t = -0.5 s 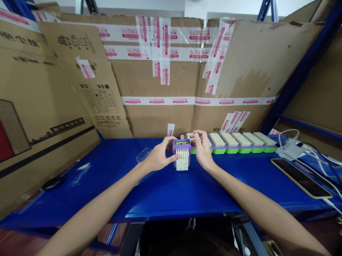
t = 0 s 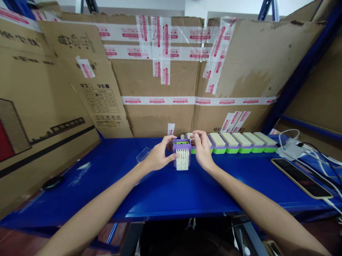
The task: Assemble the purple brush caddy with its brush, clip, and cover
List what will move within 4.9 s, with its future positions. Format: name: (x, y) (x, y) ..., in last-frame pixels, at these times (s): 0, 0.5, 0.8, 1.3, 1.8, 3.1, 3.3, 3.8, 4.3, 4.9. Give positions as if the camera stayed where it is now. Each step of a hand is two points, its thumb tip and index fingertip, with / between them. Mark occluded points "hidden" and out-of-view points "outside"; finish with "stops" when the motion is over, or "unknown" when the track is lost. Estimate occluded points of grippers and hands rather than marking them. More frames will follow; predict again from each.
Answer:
left hand: (179, 155)/(176, 138) (174, 151)/(175, 137) (174, 151)/(176, 137) (174, 151)/(176, 137) (175, 153)/(176, 137) (181, 160)/(177, 138) (177, 156)/(176, 137) (158, 141)/(152, 140) (156, 152)/(147, 151) (162, 154)/(159, 147)

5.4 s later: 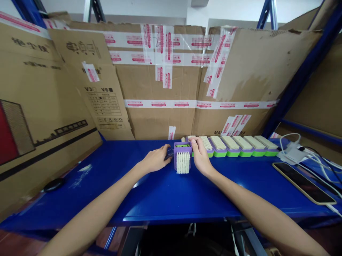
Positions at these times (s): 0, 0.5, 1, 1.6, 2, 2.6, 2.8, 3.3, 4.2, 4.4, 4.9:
purple brush caddy with white bristles: (183, 158) (183, 158) (183, 158) (182, 157) (182, 157) (180, 158) (178, 158) stops
left hand: (171, 157)/(171, 147) (173, 156)/(177, 149) (172, 147)/(175, 142) (182, 160)/(177, 140) (180, 158)/(176, 140) (178, 156)/(173, 137) (177, 155)/(171, 137) (174, 156)/(168, 146) (159, 145)/(163, 137) (158, 143)/(163, 136) (161, 145)/(167, 138)
right hand: (193, 139)/(189, 141) (191, 140)/(188, 143) (188, 151)/(183, 147) (186, 154)/(180, 146) (186, 155)/(182, 149) (186, 154)/(183, 148) (185, 155)/(182, 149) (183, 154)/(181, 149) (182, 152)/(181, 147) (181, 146)/(178, 142) (180, 139)/(179, 140)

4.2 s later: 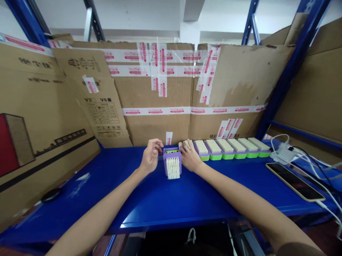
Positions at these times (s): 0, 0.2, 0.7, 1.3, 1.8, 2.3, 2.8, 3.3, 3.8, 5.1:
purple brush caddy with white bristles: (173, 164) (173, 164) (173, 164) (175, 163) (179, 163) (181, 165) (182, 165) (181, 166) (181, 166) (175, 166)
white cylindrical piece with green end: (180, 145) (181, 144) (182, 139) (184, 133) (197, 140) (184, 146) (180, 148) (179, 149) (179, 149) (175, 148)
left hand: (156, 150)/(160, 143) (154, 148)/(160, 142) (158, 150)/(163, 143) (173, 163)/(172, 145) (182, 165)/(177, 146) (175, 164)/(179, 145) (175, 157)/(172, 147) (175, 157)/(172, 145) (174, 158)/(173, 146) (170, 152)/(176, 143)
right hand: (179, 156)/(178, 151) (178, 150)/(175, 147) (177, 144)/(176, 145) (182, 138)/(184, 127) (195, 142)/(196, 143) (185, 150)/(182, 138) (180, 152)/(179, 145) (180, 152)/(176, 146) (178, 152)/(175, 146) (178, 153)/(181, 149)

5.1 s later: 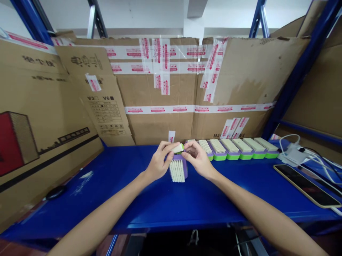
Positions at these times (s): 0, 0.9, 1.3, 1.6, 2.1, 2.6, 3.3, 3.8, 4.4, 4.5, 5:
left hand: (172, 152)/(179, 143) (172, 151)/(179, 144) (174, 151)/(177, 145) (176, 150)/(177, 146) (177, 151)/(175, 147) (177, 151)/(176, 146) (176, 152)/(176, 148) (177, 152)/(177, 148) (176, 152)/(176, 149) stops
right hand: (181, 153)/(184, 149) (180, 154)/(186, 151) (180, 154)/(184, 151) (178, 155)/(185, 152) (178, 154)/(185, 150) (181, 154)/(185, 151) (180, 159)/(182, 157) (180, 158)/(181, 157) (180, 158)/(182, 157) (180, 158)/(182, 158) (182, 158)/(185, 158)

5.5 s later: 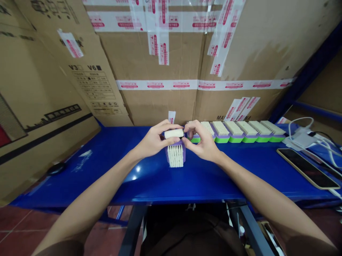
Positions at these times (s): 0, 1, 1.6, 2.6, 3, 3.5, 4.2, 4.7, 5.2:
left hand: (180, 139)/(182, 130) (179, 134)/(181, 129) (178, 135)/(181, 130) (177, 132)/(180, 132) (179, 135)/(180, 132) (182, 140)/(180, 133) (182, 142)/(180, 133) (180, 143)/(178, 135) (182, 139)/(178, 132)
right hand: (183, 139)/(186, 134) (183, 137)/(184, 133) (183, 137)/(184, 133) (182, 141)/(183, 138) (181, 140)/(182, 138) (183, 141)/(178, 137) (177, 140)/(177, 142) (175, 140)/(175, 141) (180, 142)/(176, 139)

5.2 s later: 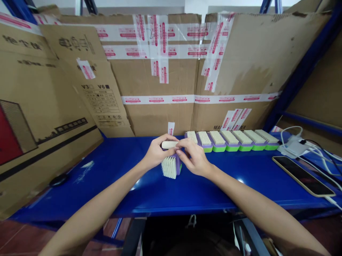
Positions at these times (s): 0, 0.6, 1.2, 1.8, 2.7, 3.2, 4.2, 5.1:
left hand: (180, 149)/(177, 142) (182, 151)/(177, 143) (182, 150)/(177, 143) (181, 152)/(177, 141) (181, 150)/(177, 141) (181, 148)/(178, 141) (177, 143)/(177, 142) (174, 141)/(174, 142)
right hand: (178, 152)/(175, 149) (179, 150)/(176, 146) (179, 148)/(175, 143) (182, 146)/(176, 141) (183, 146)/(175, 143) (182, 147)/(174, 144) (175, 150)/(178, 140) (174, 152)/(177, 145)

